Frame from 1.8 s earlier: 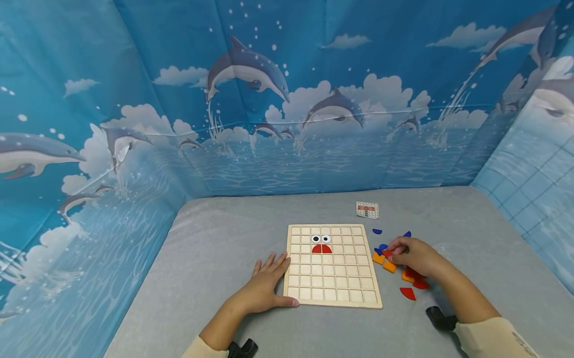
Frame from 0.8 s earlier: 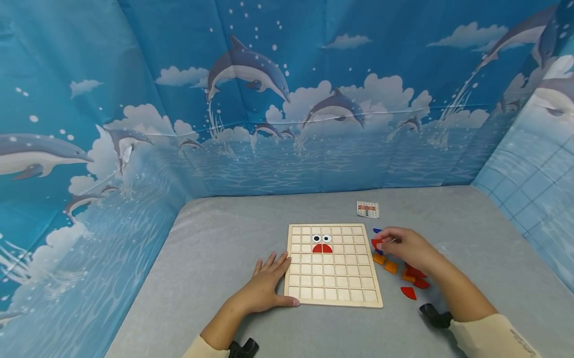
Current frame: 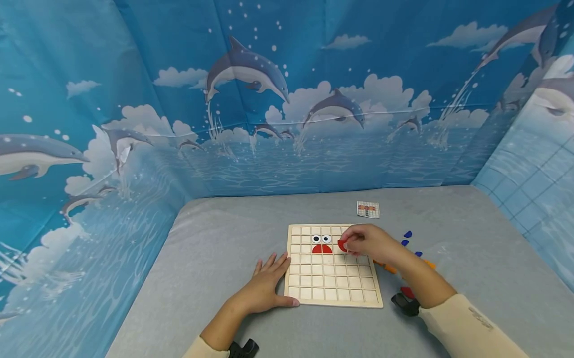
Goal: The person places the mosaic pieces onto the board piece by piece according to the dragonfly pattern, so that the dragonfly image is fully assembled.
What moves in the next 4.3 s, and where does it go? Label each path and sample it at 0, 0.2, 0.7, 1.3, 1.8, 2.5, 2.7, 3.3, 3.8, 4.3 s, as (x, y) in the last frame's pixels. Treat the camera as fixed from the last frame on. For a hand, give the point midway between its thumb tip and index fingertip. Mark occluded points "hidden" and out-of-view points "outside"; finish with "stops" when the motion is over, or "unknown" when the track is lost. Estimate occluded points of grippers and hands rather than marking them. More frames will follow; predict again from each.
red quarter-circle piece: (342, 245) (336, 248) (324, 253) (318, 259) stops
right hand: (352, 244) (347, 246) (336, 251) (328, 257) (327, 256) (328, 257) (326, 259) (329, 259) (340, 243) (374, 236)

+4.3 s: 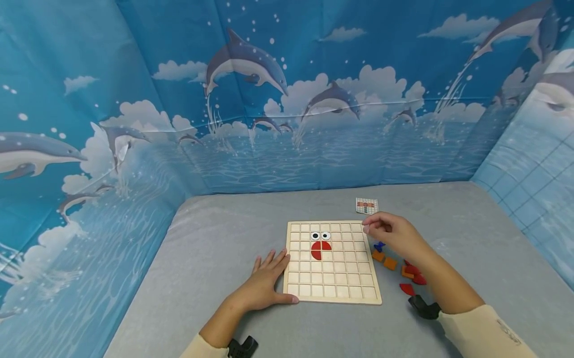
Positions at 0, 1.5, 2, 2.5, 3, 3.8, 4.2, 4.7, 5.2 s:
red quarter-circle piece: (411, 268) (411, 267) (413, 268) (403, 258) (385, 247) (350, 243) (335, 251) (326, 255) (326, 256)
right hand: (372, 227) (418, 265) (420, 270) (409, 262) (390, 250) (360, 241) (347, 247) (340, 252) (339, 255)

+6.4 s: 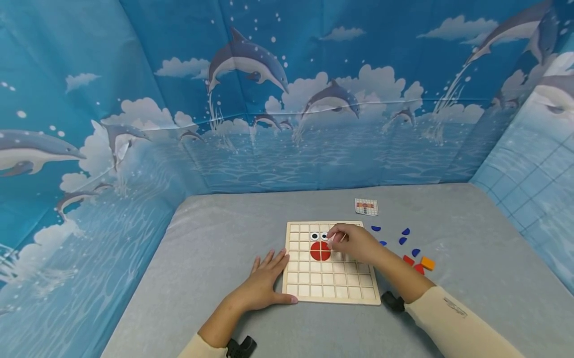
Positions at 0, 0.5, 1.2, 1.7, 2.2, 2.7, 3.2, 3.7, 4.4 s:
orange square piece: (377, 255) (377, 255) (377, 255) (378, 256) (378, 256) (379, 258) (377, 251) (362, 244) (344, 245)
right hand: (339, 242) (359, 230) (385, 248) (385, 256) (385, 258) (386, 261) (383, 253) (370, 246) (354, 243)

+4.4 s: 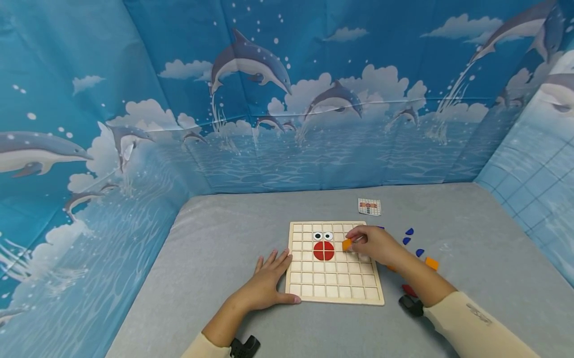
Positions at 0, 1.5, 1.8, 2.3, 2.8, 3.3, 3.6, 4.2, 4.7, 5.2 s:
right hand: (356, 243) (351, 244) (352, 239) (359, 225) (383, 222) (392, 236) (397, 246) (401, 256) (402, 260) (402, 263)

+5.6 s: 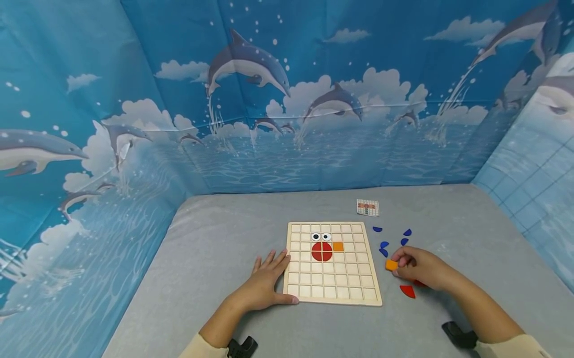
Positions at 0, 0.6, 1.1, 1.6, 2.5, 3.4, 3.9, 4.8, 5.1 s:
orange square piece: (392, 266) (386, 256) (366, 254) (348, 254) (341, 256) stops
right hand: (402, 268) (395, 258) (376, 257) (358, 256) (351, 258) (348, 255) (353, 248) (390, 234) (402, 243)

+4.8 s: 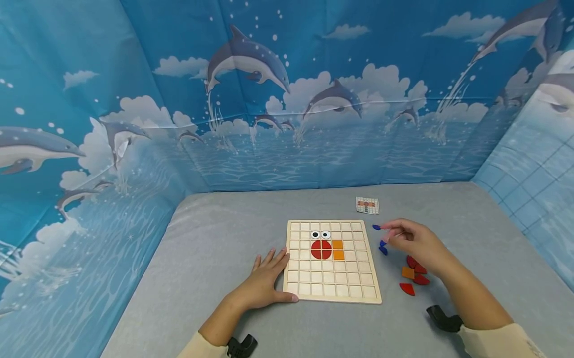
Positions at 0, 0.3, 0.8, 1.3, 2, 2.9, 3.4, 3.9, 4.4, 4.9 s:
red quarter-circle piece: (411, 262) (411, 262) (411, 262) (412, 262) (414, 262) (395, 252) (376, 248) (357, 246) (348, 245) (347, 245)
right hand: (391, 231) (403, 240) (415, 255) (419, 260) (420, 262) (402, 252) (381, 246) (365, 245) (357, 243) (355, 245)

